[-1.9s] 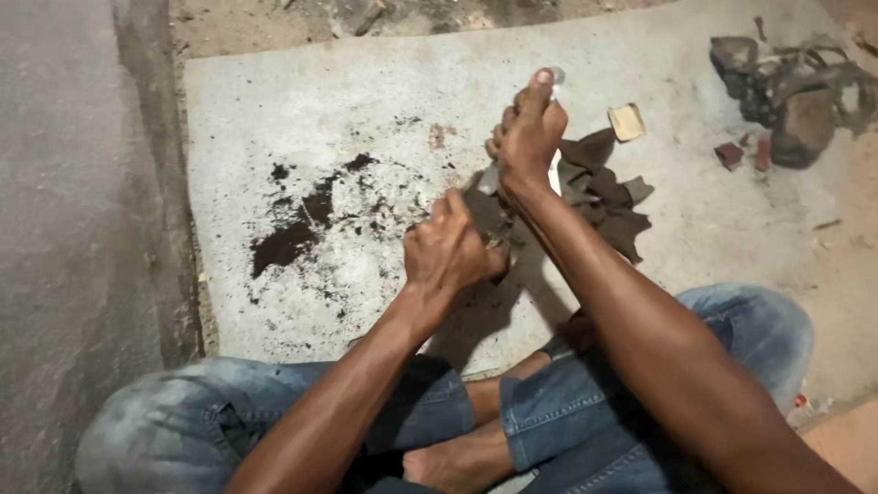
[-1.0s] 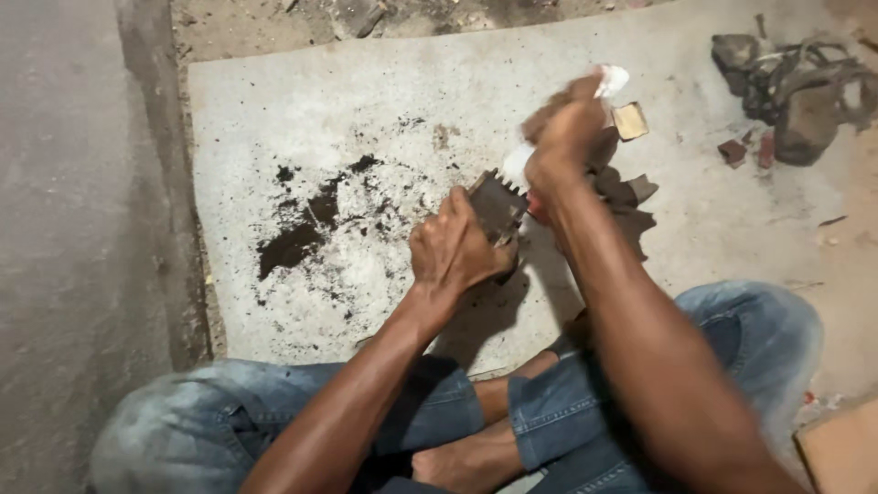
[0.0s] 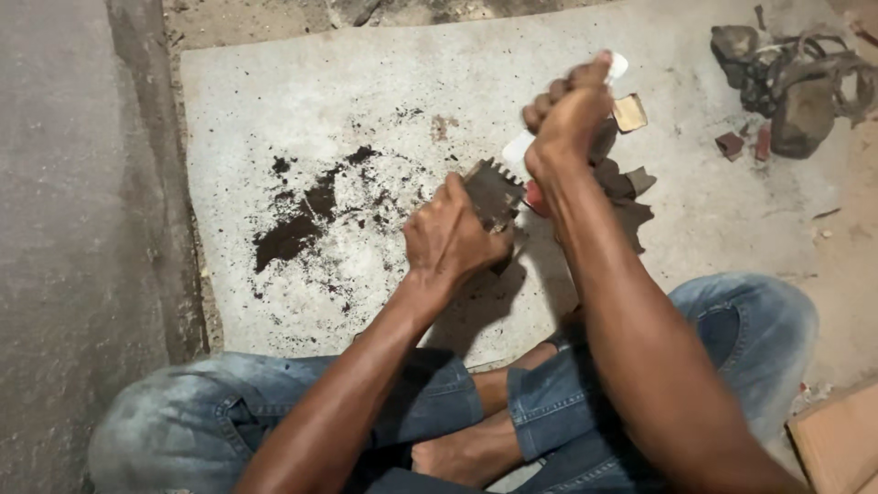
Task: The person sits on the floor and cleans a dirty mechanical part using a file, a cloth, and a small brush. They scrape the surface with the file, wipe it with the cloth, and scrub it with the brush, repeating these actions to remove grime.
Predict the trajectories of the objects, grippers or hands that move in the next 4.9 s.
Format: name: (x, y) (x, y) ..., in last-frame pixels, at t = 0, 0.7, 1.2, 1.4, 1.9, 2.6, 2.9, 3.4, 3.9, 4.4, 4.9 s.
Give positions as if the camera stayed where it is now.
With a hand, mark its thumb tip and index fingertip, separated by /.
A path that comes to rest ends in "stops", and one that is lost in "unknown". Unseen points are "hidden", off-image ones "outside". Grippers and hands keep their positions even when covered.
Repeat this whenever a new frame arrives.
finned metal engine cylinder: (491, 200) (486, 209) (480, 205) (484, 207) (482, 206) (478, 217) (480, 216) (488, 217) (486, 219) (473, 219) (470, 234)
flat metal file blade: (562, 110) (529, 129) (518, 129) (511, 126) (540, 105) (541, 242) stops
dirty brown cloth: (620, 195) (620, 195) (620, 195) (620, 195) (620, 195) (610, 151) (584, 169) (625, 161) (523, 203) (503, 188) (491, 203)
left hand: (502, 224)/(456, 202) (514, 236)/(452, 208) (508, 219)/(446, 196) (512, 222)/(452, 197) (505, 224)/(445, 203) (477, 243)/(457, 190) (481, 244)/(462, 187) (492, 248)/(477, 152) (499, 242)/(482, 149) (498, 248)/(465, 133) (498, 241)/(465, 140)
right hand: (573, 64)/(543, 99) (563, 67)/(531, 105) (553, 71)/(529, 111) (541, 59)/(521, 102) (588, 42)/(556, 82) (553, 163)/(563, 149) (581, 187)/(582, 167) (618, 124)/(610, 98) (487, 163)/(496, 163) (462, 196)/(479, 176) (456, 216)/(457, 192)

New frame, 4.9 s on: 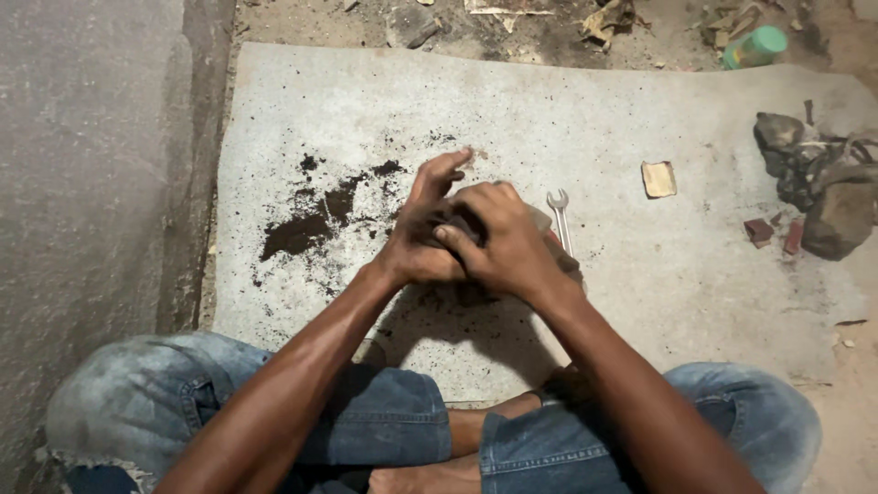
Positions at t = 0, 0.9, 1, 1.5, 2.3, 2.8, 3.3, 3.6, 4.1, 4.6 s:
finned metal engine cylinder: (460, 254) (497, 246) (478, 258) (476, 281) (473, 220) (462, 227) (468, 222) (469, 241) (476, 236) (469, 251)
flat metal file blade: (533, 276) (533, 276) (533, 276) (533, 276) (533, 276) (510, 273) (569, 156) (519, 169) (576, 142) (517, 170)
dirty brown cloth: (473, 222) (538, 190) (484, 198) (478, 221) (607, 250) (632, 242) stops
left hand: (489, 267)/(469, 160) (487, 289)/(493, 165) (489, 289)/(494, 167) (493, 279)/(476, 154) (498, 217)/(442, 145) (447, 165)/(442, 178) (417, 151)/(423, 198) (427, 165)/(439, 207) (435, 170)/(436, 215) (428, 172)/(435, 213)
right hand: (450, 233)/(457, 210) (540, 209)/(520, 177) (512, 243)/(474, 218) (476, 269)/(460, 248) (661, 225)/(656, 198) (532, 278)/(534, 269) (541, 173)/(562, 156) (488, 193)/(489, 192) (520, 154)/(520, 162) (484, 190)/(501, 217)

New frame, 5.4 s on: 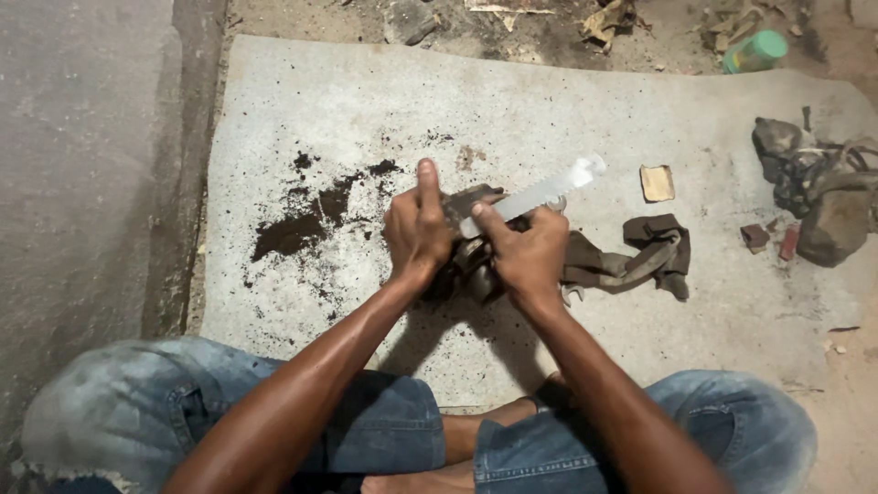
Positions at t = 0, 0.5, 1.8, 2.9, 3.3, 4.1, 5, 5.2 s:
finned metal engine cylinder: (469, 247) (475, 248) (473, 252) (480, 265) (485, 270) (484, 274) (459, 289) (462, 289)
flat metal file blade: (535, 196) (553, 181) (539, 183) (529, 180) (546, 189) (573, 189) (510, 283) (530, 261)
left hand: (421, 174)/(439, 218) (420, 173)/(430, 219) (435, 181)/(447, 218) (450, 186)/(454, 224) (455, 188)/(466, 219) (480, 205)/(483, 215) (455, 198)/(468, 234) (454, 198)/(464, 236)
right hand: (490, 203)/(507, 220) (512, 187)/(512, 187) (486, 212)/(490, 219) (484, 222)/(512, 241) (482, 210)/(487, 211) (515, 211)/(522, 215) (477, 266)/(480, 265) (493, 276)/(495, 274)

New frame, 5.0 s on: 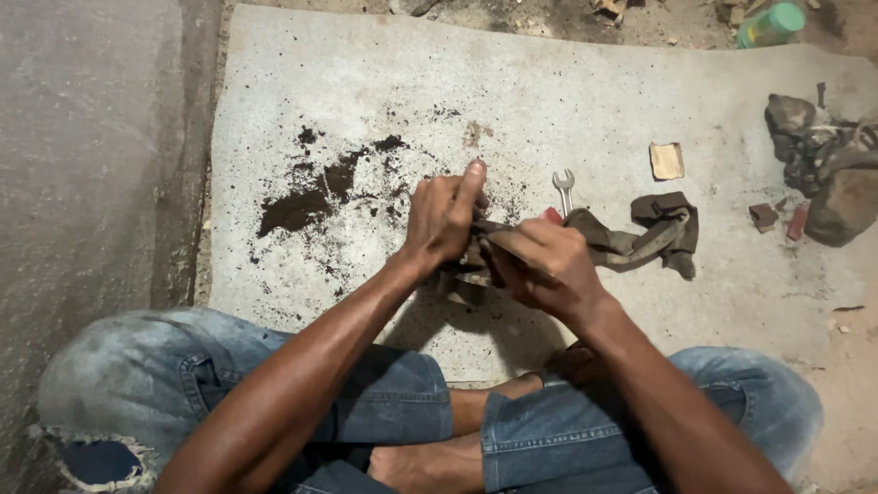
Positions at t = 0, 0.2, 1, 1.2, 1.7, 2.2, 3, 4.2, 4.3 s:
finned metal engine cylinder: (469, 262) (472, 263) (469, 260) (471, 259) (473, 260) (486, 250) (469, 244) (470, 231) (463, 229)
flat metal file blade: (528, 251) (549, 230) (531, 242) (544, 239) (538, 234) (605, 194) (535, 195) (588, 193) (527, 208)
left hand: (468, 169)/(478, 207) (467, 169)/(474, 210) (471, 172)/(475, 208) (471, 172)/(475, 209) (469, 175)/(475, 210) (470, 171)/(455, 215) (450, 165)/(446, 207) (411, 152)/(421, 201) (415, 153)/(422, 201)
right hand: (490, 238)/(492, 238) (505, 248)/(506, 247) (491, 237)/(495, 230) (494, 249)/(497, 244) (493, 249)/(495, 242) (538, 203)/(542, 202) (497, 225)/(499, 246) (527, 199)/(515, 221) (499, 219)/(489, 230)

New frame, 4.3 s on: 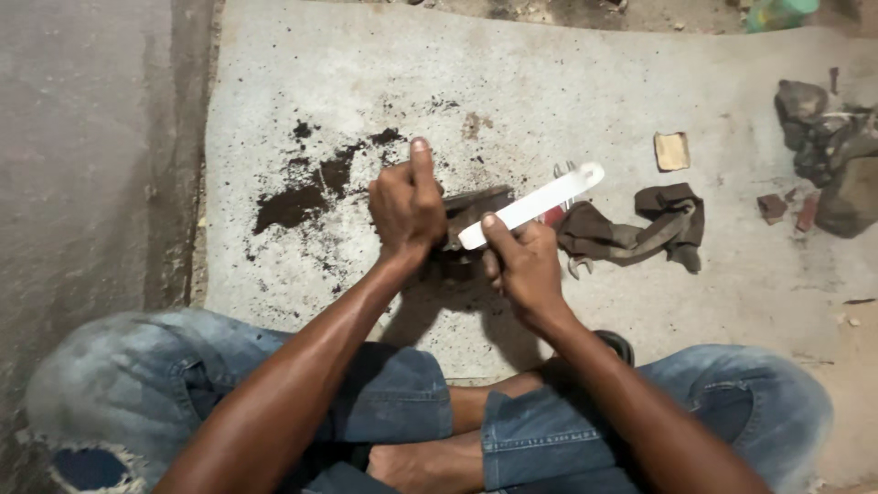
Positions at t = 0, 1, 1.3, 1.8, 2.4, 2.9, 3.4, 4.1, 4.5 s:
finned metal engine cylinder: (466, 226) (463, 228) (463, 225) (478, 223) (483, 222) (466, 227) (481, 222) stops
flat metal file blade: (532, 204) (520, 170) (505, 178) (561, 160) (624, 111) (508, 153) (615, 111) (584, 98) (553, 124)
left hand: (416, 148)/(424, 197) (420, 148)/(428, 197) (427, 149)/(431, 196) (425, 147)/(429, 197) (429, 145)/(433, 194) stops
right hand: (503, 216)/(493, 227) (492, 195)/(496, 237) (484, 198)/(482, 236) (539, 166)/(528, 218) (555, 142)/(529, 187) (483, 193)/(495, 235) (505, 156)/(507, 206) (518, 151)/(515, 200) (529, 165)/(525, 165)

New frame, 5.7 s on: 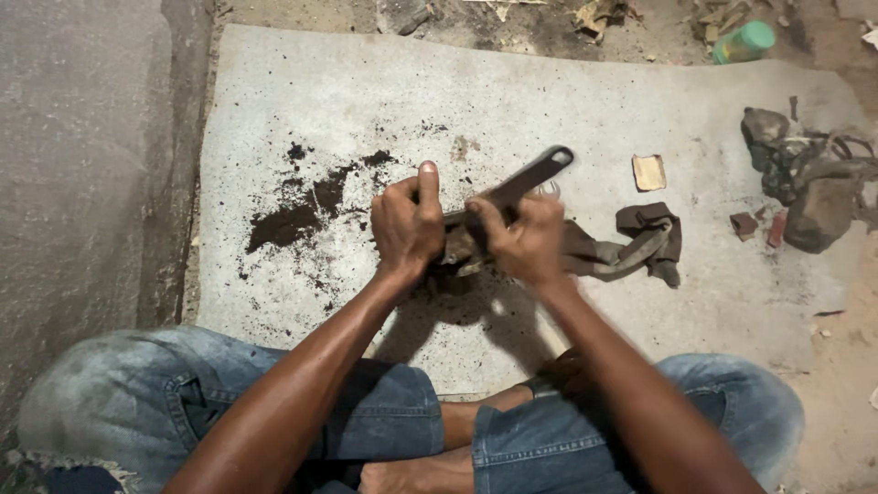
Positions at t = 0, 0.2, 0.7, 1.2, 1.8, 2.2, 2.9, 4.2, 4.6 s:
finned metal engine cylinder: (460, 247) (470, 239) (459, 247) (466, 240) (454, 249) (448, 250) (452, 240) (439, 280) (440, 280)
flat metal file blade: (519, 185) (579, 149) (516, 181) (556, 160) (498, 201) (485, 206) (533, 270) hidden hidden
left hand: (425, 169)/(428, 214) (421, 169)/(419, 215) (424, 169)/(424, 214) (416, 169)/(417, 215) (422, 170)/(419, 215) (417, 170)/(416, 214) (396, 171)/(401, 213) (445, 198)/(445, 205) (448, 198)/(446, 207)
right hand: (497, 183)/(499, 204) (517, 163)/(513, 176) (470, 195)/(474, 197) (494, 174)/(490, 179) (481, 196)/(477, 201) (462, 213)/(460, 218) (517, 229)/(501, 201) (461, 249)/(458, 235) (469, 264)/(463, 251)

